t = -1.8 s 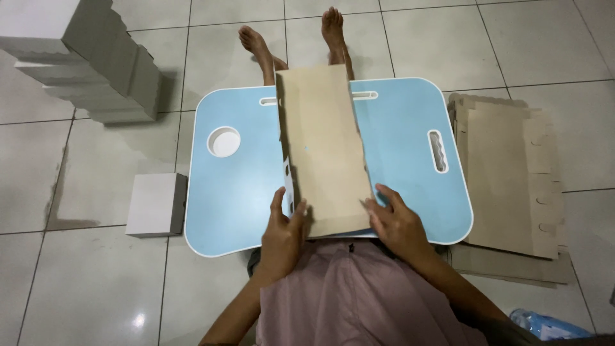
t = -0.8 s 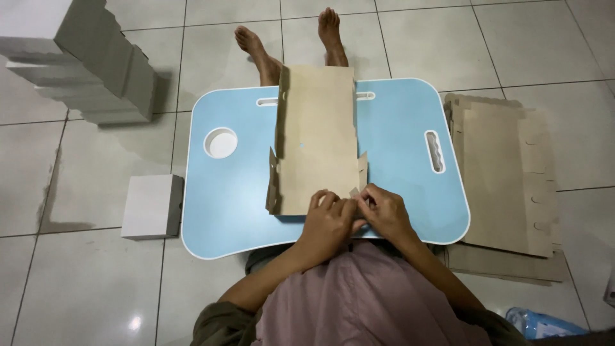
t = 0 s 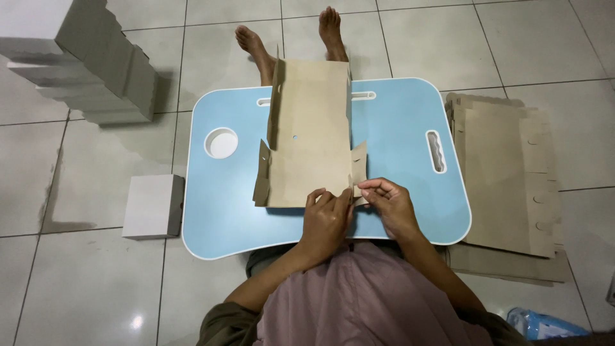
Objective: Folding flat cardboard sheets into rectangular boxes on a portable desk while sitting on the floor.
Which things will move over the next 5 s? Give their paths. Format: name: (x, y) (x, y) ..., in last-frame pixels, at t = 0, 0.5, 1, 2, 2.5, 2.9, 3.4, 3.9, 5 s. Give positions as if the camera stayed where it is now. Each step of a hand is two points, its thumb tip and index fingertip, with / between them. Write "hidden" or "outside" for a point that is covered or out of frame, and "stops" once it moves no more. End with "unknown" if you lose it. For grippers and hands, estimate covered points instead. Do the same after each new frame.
white and brown cardboard box blank: (310, 137) (313, 137) (321, 137) (340, 122) (342, 122) (339, 120) (327, 124) (324, 121) (319, 121)
left hand: (352, 204)/(350, 189) (356, 207)/(357, 192) (299, 183)/(300, 164) (313, 184)/(307, 167) (321, 178)/(315, 161) (307, 177)/(305, 160) (296, 178)/(296, 163) (361, 90)/(349, 93) (355, 130)/(354, 118)
right hand: (363, 193)/(360, 184) (360, 193)/(361, 178) (377, 186)/(371, 179) (328, 194)/(325, 183) (332, 187)/(327, 171) (324, 190)/(320, 177) (335, 181)/(332, 177) (375, 128)/(382, 141) (368, 121)/(370, 126)

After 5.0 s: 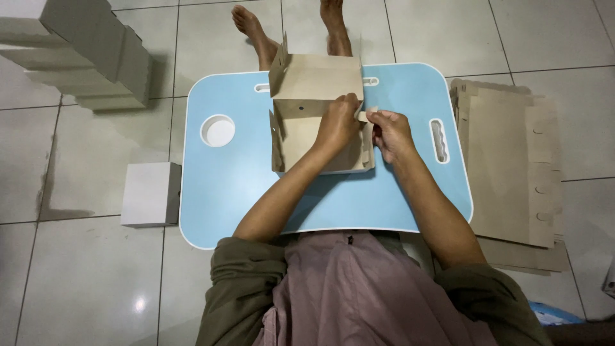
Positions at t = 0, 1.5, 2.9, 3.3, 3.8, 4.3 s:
white and brown cardboard box blank: (318, 113) (322, 111) (334, 109) stops
left hand: (357, 124)/(355, 111) (262, 115)/(259, 109) (296, 123)/(281, 114) stops
right hand: (370, 115)/(372, 120) (374, 105)/(377, 97) (304, 130)/(295, 116) (303, 129)/(297, 117) (302, 129)/(299, 122) (300, 134)/(295, 128)

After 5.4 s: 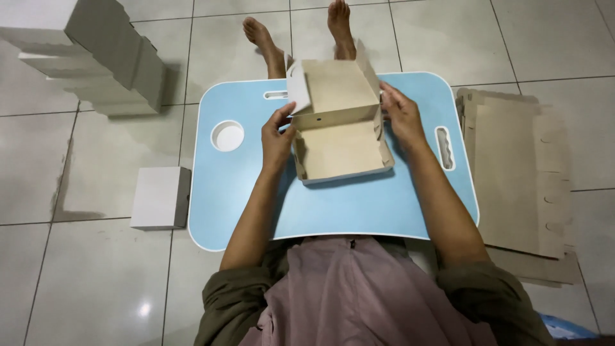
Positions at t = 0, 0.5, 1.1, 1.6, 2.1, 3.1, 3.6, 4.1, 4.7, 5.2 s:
white and brown cardboard box blank: (338, 119) (344, 109) (346, 105) (332, 102) (328, 108) (337, 101) (335, 100) (350, 115) (342, 124) (342, 123)
left hand: (295, 127)/(295, 104) (293, 123)/(299, 115) (330, 118)/(326, 100) (382, 76)/(393, 59) (381, 96)/(394, 82) (389, 106)/(398, 97) (385, 106)/(392, 95) (333, 96)/(325, 83) (313, 115)/(283, 85) (321, 130)/(313, 111)
right hand: (386, 92)/(380, 81) (373, 107)/(395, 86) (368, 107)/(404, 85) (365, 113)/(395, 86) (398, 101)/(394, 104) (397, 102)/(403, 111) (392, 107)/(403, 105) (398, 110)/(414, 108) (376, 117)/(380, 110) (327, 104)/(338, 114)

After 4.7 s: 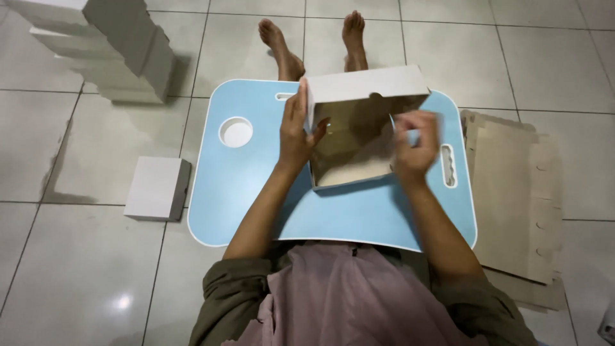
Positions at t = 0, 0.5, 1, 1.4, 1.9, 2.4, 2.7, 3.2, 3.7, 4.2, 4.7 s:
white and brown cardboard box blank: (357, 125) (358, 124) (364, 121) (367, 122) (362, 116) (362, 118) (360, 117) (361, 117) (361, 117) (357, 114) (356, 111)
left hand: (329, 114)/(304, 81) (336, 129)/(332, 109) (315, 120)/(317, 113) (307, 116)/(309, 104) (317, 118)/(307, 105) (314, 118)/(304, 109) (310, 116)/(303, 115) (315, 120)/(307, 119) (315, 121)/(309, 121) (316, 121)/(308, 123) (317, 119)/(312, 126)
right hand: (392, 121)/(396, 114) (347, 103)/(356, 114) (347, 105)/(350, 101) (332, 111)/(333, 112) (329, 116)/(328, 114) (318, 124)/(322, 123) (316, 124)/(320, 124) (320, 124)/(326, 122) (322, 129)/(327, 125) (315, 128)/(325, 125) (322, 120)/(326, 124)

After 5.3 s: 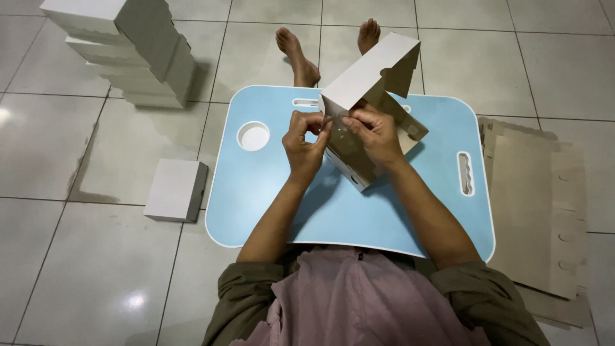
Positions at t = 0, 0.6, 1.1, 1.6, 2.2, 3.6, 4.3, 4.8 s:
white and brown cardboard box blank: (372, 110) (373, 114) (370, 112) (369, 111) (370, 112) (355, 115) (349, 135) (350, 140)
left hand: (331, 118)/(327, 120) (334, 122)/(330, 126) (332, 119)/(326, 127) (332, 120)/(326, 126) (335, 122)/(332, 128) (298, 98)/(304, 65) (298, 123)/(307, 100) (301, 104)/(287, 70)
right hand: (344, 122)/(349, 133) (342, 130)/(341, 127) (338, 130)/(339, 125) (338, 128)/(341, 126) (344, 127)/(342, 124) (401, 108)/(397, 105) (394, 129)/(389, 109) (412, 119)/(423, 85)

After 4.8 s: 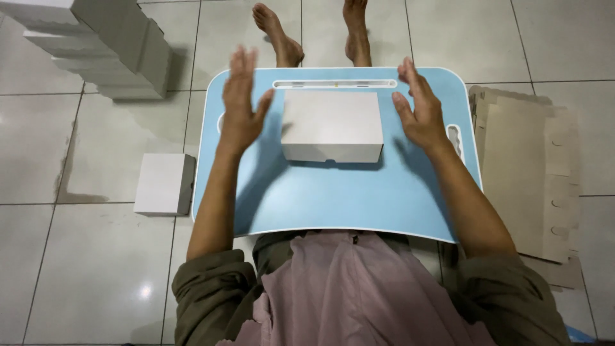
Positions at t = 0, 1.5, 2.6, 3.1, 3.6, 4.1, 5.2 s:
white and brown cardboard box blank: (332, 126) (237, 101) (164, 162) stops
white and brown cardboard box blank: (525, 176) (525, 176) (525, 176) (525, 176) (525, 176) (575, 157) (441, 96)
left hand: (277, 92)/(257, 56) (213, 118)/(192, 110) (381, 107)/(377, 83) (387, 110)/(382, 82) (399, 119)/(394, 89) (399, 121)/(392, 90) (338, 85)/(360, 64)
right hand: (395, 98)/(403, 61) (296, 108)/(297, 85) (394, 104)/(410, 86) (499, 117)/(509, 114) (457, 151)/(472, 154) (486, 160)/(481, 158) (379, 95)/(372, 99)

